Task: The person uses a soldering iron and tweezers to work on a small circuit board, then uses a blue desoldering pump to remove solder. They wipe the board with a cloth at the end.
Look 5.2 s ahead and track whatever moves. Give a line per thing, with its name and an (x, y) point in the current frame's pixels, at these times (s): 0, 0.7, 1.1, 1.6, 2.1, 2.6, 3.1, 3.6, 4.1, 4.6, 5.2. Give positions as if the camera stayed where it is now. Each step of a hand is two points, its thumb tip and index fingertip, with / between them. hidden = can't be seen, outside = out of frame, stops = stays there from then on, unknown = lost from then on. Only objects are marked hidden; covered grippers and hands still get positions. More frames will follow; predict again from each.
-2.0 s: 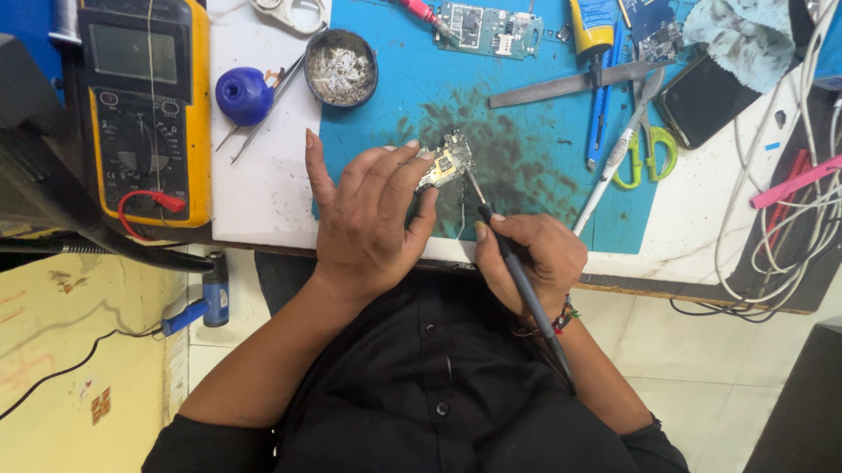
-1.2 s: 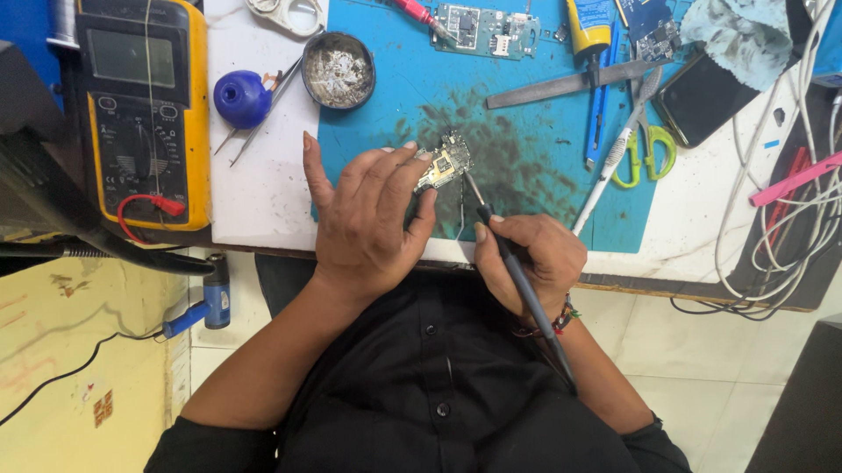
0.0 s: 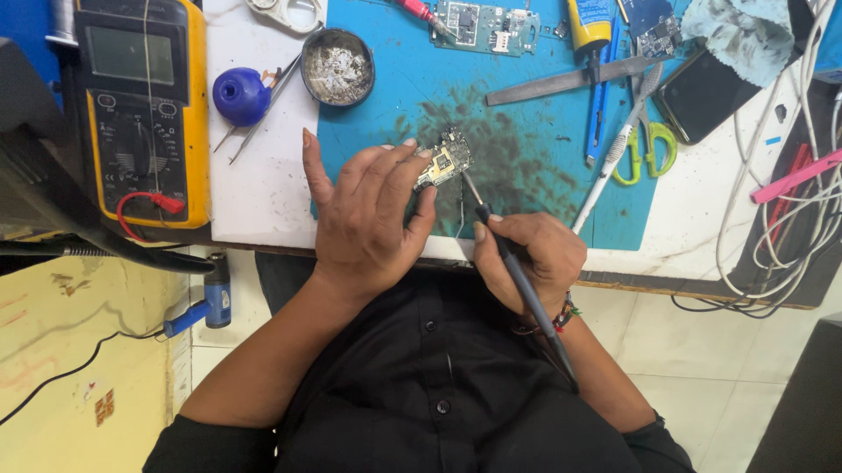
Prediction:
soldering iron with dark grey handle: (514, 269) (514, 266) (513, 265) (510, 267) (509, 261) (521, 260) (529, 273) (537, 277) (536, 266) (523, 260) (520, 265)
left hand: (429, 191)/(423, 154) (429, 191)/(424, 156) (429, 190)/(427, 157) (430, 193)/(427, 156) (428, 192)/(429, 156) (425, 192)/(427, 154) (436, 198)/(425, 142) (467, 203)/(432, 135) (461, 194)/(430, 136) (447, 190)/(419, 135) (449, 191)/(417, 141)
right hand: (483, 225)/(496, 222) (480, 227)/(494, 221) (479, 225)/(492, 220) (474, 227)/(490, 217) (470, 222)/(489, 211) (486, 222)/(508, 211) (497, 225)/(518, 218) (507, 229)/(523, 222) (504, 224)/(521, 217) (491, 220)/(505, 212) (489, 225)/(505, 218)

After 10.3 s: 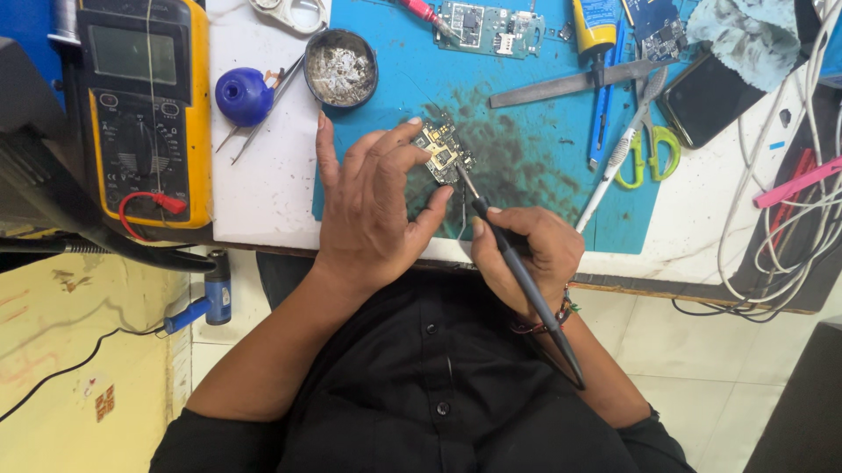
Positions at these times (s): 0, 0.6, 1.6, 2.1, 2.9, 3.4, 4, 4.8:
small circuit board with gold shielding: (441, 151) (443, 150) (449, 171) stops
soldering iron with dark grey handle: (516, 267) (517, 269) (538, 263) (522, 264) stops
right hand: (478, 224)/(495, 216) (480, 223)/(498, 216) (508, 217)/(526, 210) (489, 218)/(505, 213) (483, 218)/(500, 212) stops

